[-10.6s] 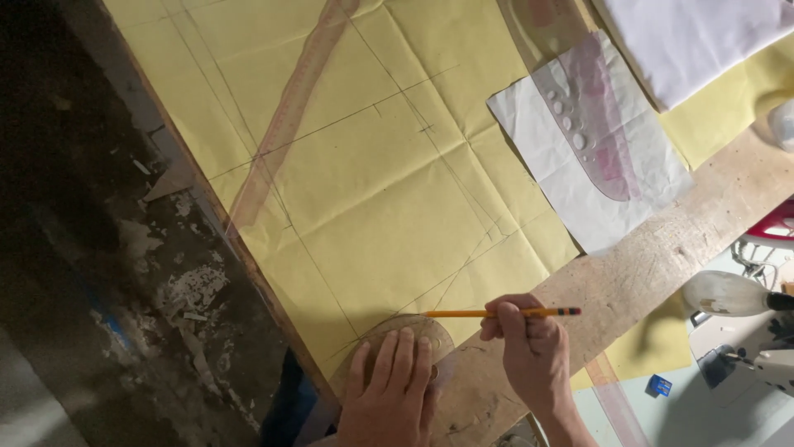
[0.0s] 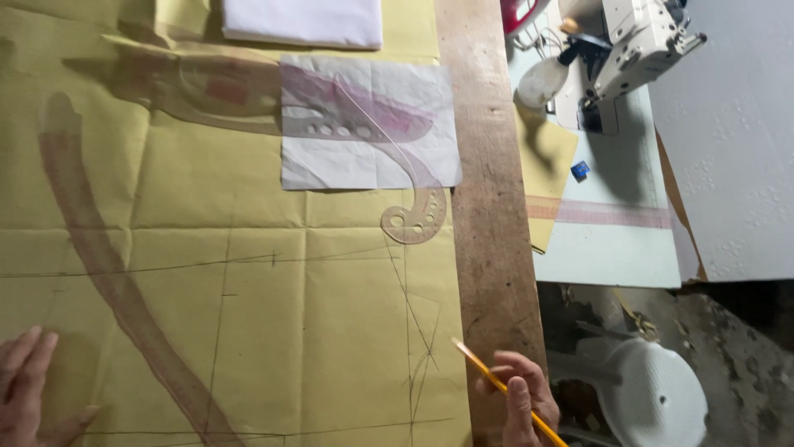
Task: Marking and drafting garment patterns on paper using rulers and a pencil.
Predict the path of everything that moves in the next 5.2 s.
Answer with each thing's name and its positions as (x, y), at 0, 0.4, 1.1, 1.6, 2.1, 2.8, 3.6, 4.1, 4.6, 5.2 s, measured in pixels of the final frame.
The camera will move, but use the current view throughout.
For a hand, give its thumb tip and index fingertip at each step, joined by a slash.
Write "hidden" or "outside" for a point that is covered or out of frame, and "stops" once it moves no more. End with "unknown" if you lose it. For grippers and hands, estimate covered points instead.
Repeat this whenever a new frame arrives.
yellow pencil: (515, 397) (524, 343) (490, 368) (524, 439) (514, 440) (557, 426) (557, 412) (544, 400) (510, 390) (453, 347)
long curved translucent ruler: (128, 310) (128, 310) (183, 274) (403, 333) (397, 337) (396, 341) (391, 333) (389, 331) stops
left hand: (96, 407)/(47, 334) (127, 392)/(144, 330) (390, 387)/(374, 391) (409, 349)/(382, 273) (420, 351)/(383, 267) stops
right hand: (518, 374)/(500, 358) (554, 359)/(524, 325) (456, 433)/(462, 403) outside/(490, 443) outside/(490, 446) (558, 445)/(554, 413) (571, 445)/(557, 395) (556, 416)/(544, 387) (510, 392)/(503, 373) (446, 343)/(437, 324)

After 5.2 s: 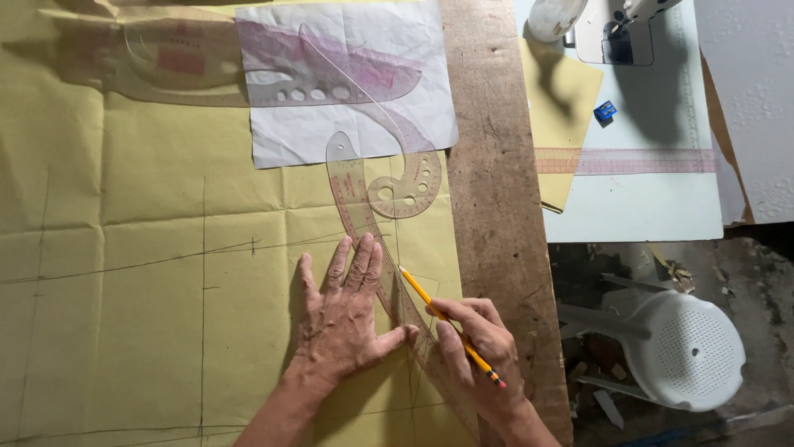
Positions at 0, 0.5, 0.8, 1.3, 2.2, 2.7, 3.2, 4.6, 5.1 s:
yellow pencil: (452, 327) (482, 376) (510, 411) (500, 417) (482, 427) (480, 409) stops
long curved translucent ruler: (396, 298) (394, 299) (396, 304) (375, 321) (346, 330) (350, 317) stops
left hand: (416, 330)/(379, 244) (417, 331)/(378, 244) (418, 332)/(379, 245) outside (389, 404)/(376, 310) (396, 377)/(382, 292) stops
right hand: (443, 322)/(434, 302) (467, 363)/(454, 348) (501, 406)/(487, 387) outside (448, 365)/(443, 367) (438, 360)/(436, 356) (441, 354)/(439, 349) (443, 357)/(441, 350) (435, 368)/(435, 359)

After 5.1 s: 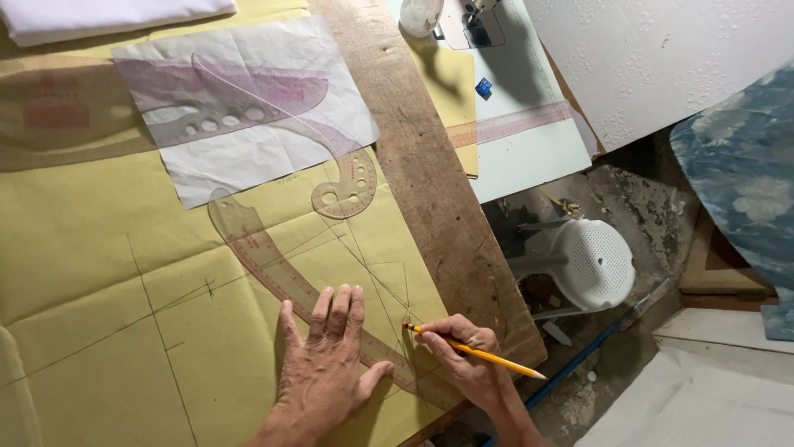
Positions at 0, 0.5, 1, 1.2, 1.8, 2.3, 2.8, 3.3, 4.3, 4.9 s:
yellow pencil: (476, 353) (475, 354) (482, 345) (481, 352) (490, 334) (558, 324) (546, 330) (453, 316) (545, 330) (472, 259)
long curved translucent ruler: (330, 322) (329, 323) (329, 322) (329, 322) (329, 319) (346, 314) (369, 296) (371, 292) (350, 326) (340, 334)
left hand: (393, 367)/(357, 288) (393, 365)/(358, 287) (393, 368)/(357, 288) (393, 368)/(359, 288) (393, 368)/(360, 289) (391, 346)/(333, 282) (406, 326)/(351, 260) (404, 325)/(353, 257) (401, 368)/(348, 296) (404, 339)/(352, 269)
right hand: (426, 340)/(423, 332) (424, 345)/(421, 340) (433, 332)/(427, 328) (430, 335)/(425, 330) (469, 302)/(445, 285) (511, 321)/(492, 322) (567, 346)/(541, 318) (453, 311)/(439, 309) (606, 377)/(538, 321) (440, 286)/(437, 288)

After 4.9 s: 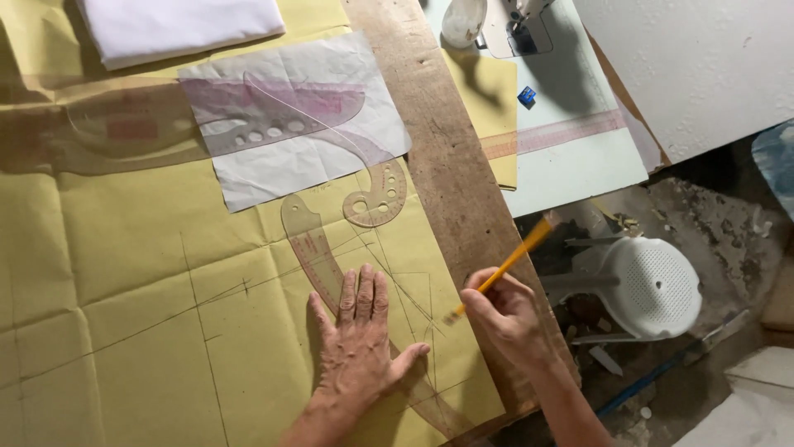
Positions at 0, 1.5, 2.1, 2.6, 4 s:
yellow pencil: (500, 271) (468, 275) (466, 273) (468, 272) (488, 288)
left hand: (427, 347)/(378, 273) (421, 349)/(377, 274) (421, 350)/(377, 274) (421, 349)/(378, 272) (458, 415)/(437, 387)
right hand: (465, 296)/(463, 298) (432, 296)/(427, 297) (433, 297)/(429, 300) (432, 295)/(429, 299) (455, 310)/(451, 317)

